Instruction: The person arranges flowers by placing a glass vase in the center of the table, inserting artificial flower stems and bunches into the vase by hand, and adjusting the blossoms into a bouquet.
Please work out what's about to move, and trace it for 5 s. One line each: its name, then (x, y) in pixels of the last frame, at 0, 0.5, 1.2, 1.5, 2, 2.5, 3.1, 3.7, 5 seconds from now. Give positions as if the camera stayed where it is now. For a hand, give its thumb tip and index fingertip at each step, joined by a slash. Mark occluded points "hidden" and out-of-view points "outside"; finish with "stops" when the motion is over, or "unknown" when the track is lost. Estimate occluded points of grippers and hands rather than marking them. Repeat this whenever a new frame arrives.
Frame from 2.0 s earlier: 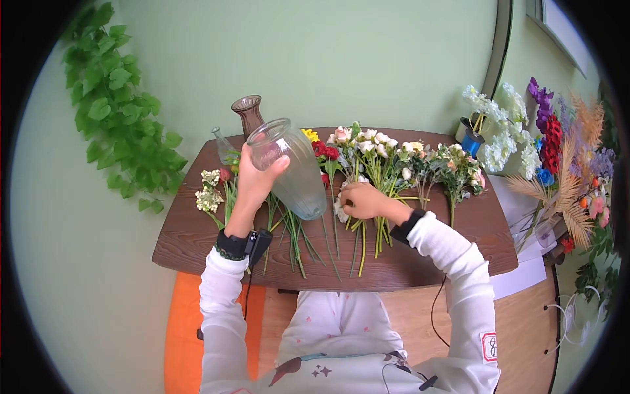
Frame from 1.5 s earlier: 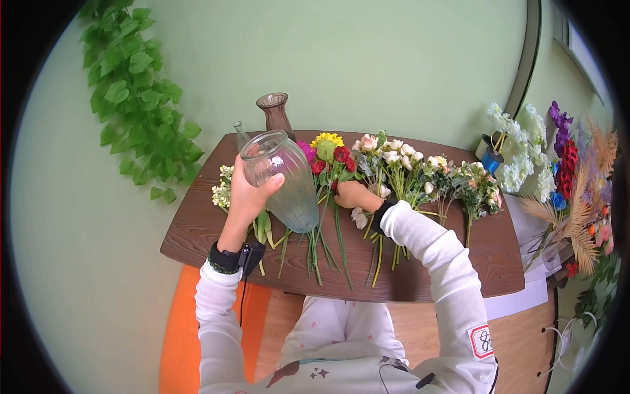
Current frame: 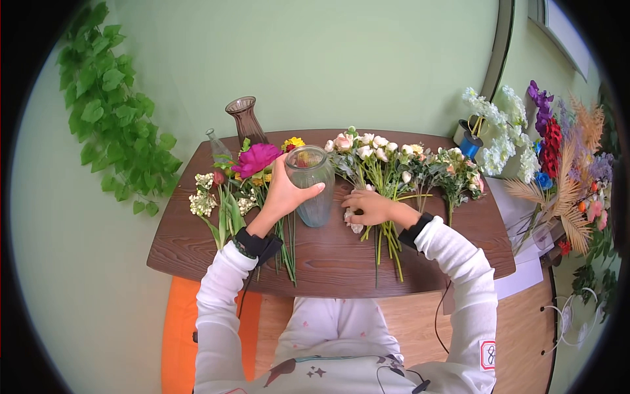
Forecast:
peach and lilac flower bouquet: (345, 156) (345, 156) (345, 156) (345, 156) (349, 155) (350, 145) (366, 130) (371, 130) (387, 126)
left hand: (322, 186)/(294, 153) (317, 192)/(291, 161) (381, 238)/(373, 220) (381, 232)/(376, 213) (376, 203)/(370, 194) (370, 193)/(370, 187) (383, 204)/(384, 192) (377, 220)/(378, 210) (373, 229)/(377, 214)
right hand: (349, 222)/(344, 206) (398, 206)/(384, 195) (376, 211)/(391, 205) (387, 206)/(398, 204) (401, 197)/(402, 196) (400, 201)/(404, 199) (372, 183)/(368, 189) (381, 156)/(376, 161) (416, 132)/(408, 136)

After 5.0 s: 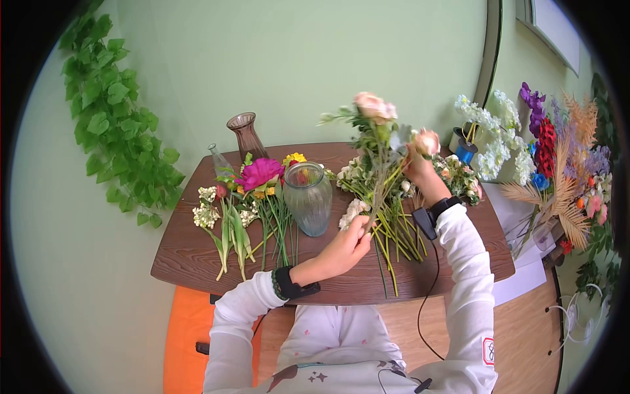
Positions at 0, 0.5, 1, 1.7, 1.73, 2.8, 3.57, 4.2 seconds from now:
peach and lilac flower bouquet: (379, 138) (364, 121) (354, 105) (385, 110) (384, 110) (352, 149) (344, 148) (360, 172)
cream peony stem with three blooms: hidden (456, 149) (402, 151) (399, 155) stops
left hand: (369, 237)/(372, 222) (358, 218)/(362, 203) (352, 213)/(351, 194) (365, 208)/(363, 196) (363, 206)/(360, 195) (328, 161)/(332, 137) (354, 184)/(367, 188) (363, 210)/(368, 220)
right hand: (410, 142)/(402, 147) (454, 152)/(447, 150) (393, 160)/(392, 166) (374, 171)/(361, 176) (376, 172)/(362, 176) (366, 223)/(372, 246) (380, 208)/(373, 199) (421, 167)/(418, 164)

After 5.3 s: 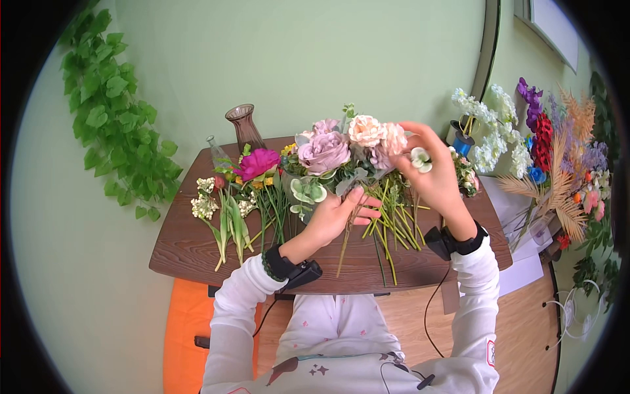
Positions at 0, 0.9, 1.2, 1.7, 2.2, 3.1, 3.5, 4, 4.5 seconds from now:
clear ribbed glass vase: (306, 195) (306, 195) (306, 195) (306, 195) (306, 195) (306, 195) (306, 195) (328, 198) (328, 198)
peach and lilac flower bouquet: (354, 156) (293, 72) (285, 59) (287, 83) (295, 120) (302, 142) (304, 145) (325, 151) (324, 145)
left hand: (360, 187)/(370, 193) (296, 102)/(314, 104) (288, 84)/(307, 89) (289, 103)/(303, 100) (301, 141)/(299, 133) (309, 171)/(294, 143) (314, 179)/(300, 165) (329, 187)/(325, 176) (320, 175)/(315, 166)
right hand: (392, 160)/(398, 128) (342, 166)/(339, 140) (312, 153)/(307, 149) (305, 134)/(308, 124) (309, 130)/(313, 131) (312, 155)/(315, 148) (317, 157)/(318, 154) (337, 162)/(339, 159) (338, 160)/(341, 157)

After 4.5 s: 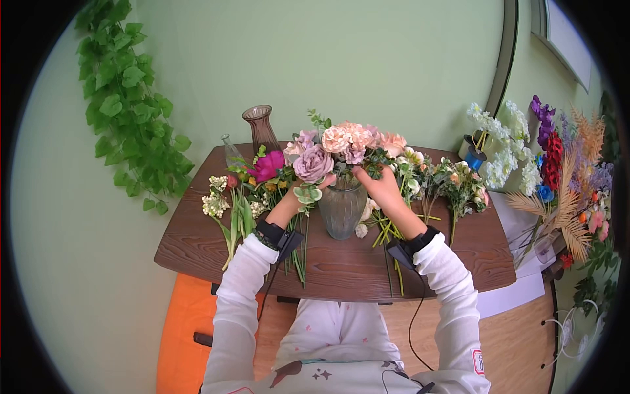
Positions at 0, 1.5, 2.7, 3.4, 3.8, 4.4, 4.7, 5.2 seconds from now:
cream peony stem with three blooms: (414, 157) (414, 157) (414, 157) (413, 153) (442, 124) (485, 112) (419, 125) (350, 147)
left hand: (335, 182)/(329, 172) (322, 168)/(328, 160) (335, 179)/(336, 170) (335, 176)/(333, 166) (331, 174)/(334, 165) (340, 171)/(336, 163) (340, 170)/(335, 159) (336, 177)/(333, 162)
right hand: (355, 169)/(357, 166) (360, 161)/(357, 164) (406, 194)/(403, 194) (402, 181)/(401, 184) (421, 164)/(421, 166) (422, 133)/(420, 131) (365, 149)/(370, 151) (337, 180)/(345, 178)

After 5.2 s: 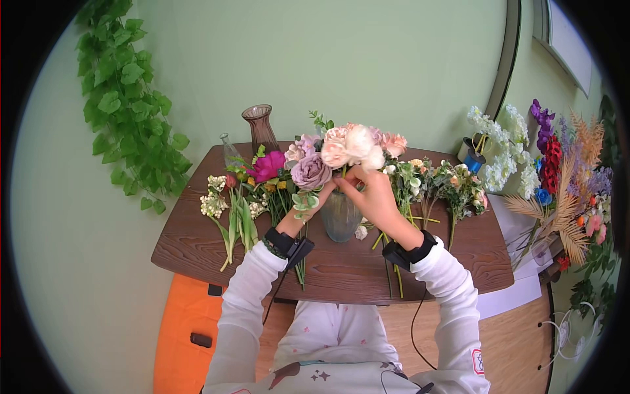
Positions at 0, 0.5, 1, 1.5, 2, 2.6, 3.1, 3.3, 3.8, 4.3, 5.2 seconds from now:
cream peony stem with three blooms: (353, 149) (354, 179) (354, 178) (351, 169) (341, 170) stops
left hand: (338, 179)/(335, 163) (340, 187)/(337, 167) (343, 190)/(339, 170) (344, 191)/(341, 167) (341, 194)/(340, 171) (338, 182)/(334, 165) stops
right hand: (339, 182)/(346, 180) (350, 189)/(348, 175) (348, 187)/(349, 177) (342, 181)/(347, 178) (341, 183)/(341, 172) (418, 164)/(405, 168) (409, 197)/(412, 199) (403, 193)/(407, 197) (407, 189)/(409, 194) (416, 188)/(417, 192) (408, 223)/(413, 227)

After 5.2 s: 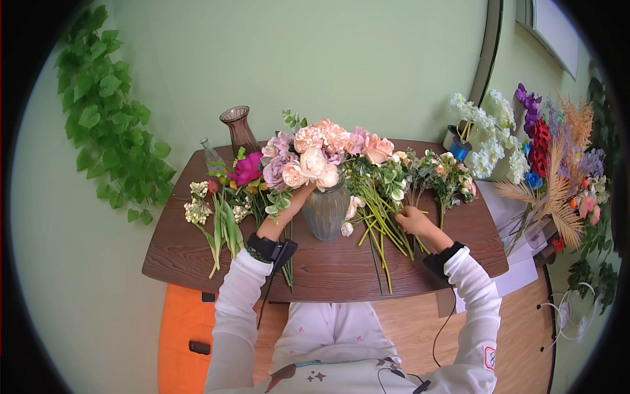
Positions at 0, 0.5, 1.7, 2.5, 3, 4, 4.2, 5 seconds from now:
white rosebud bunch with greenery: (379, 176) (414, 168) (465, 170) (467, 130) (446, 113) (441, 137) (426, 138) (387, 143)
right hand: (395, 216)/(400, 220) (414, 208)/(414, 206) (450, 219)/(447, 213) (440, 186)/(426, 175) (439, 173)/(417, 168) (384, 152)/(363, 151) (374, 158)/(357, 154) (354, 175)/(352, 166)

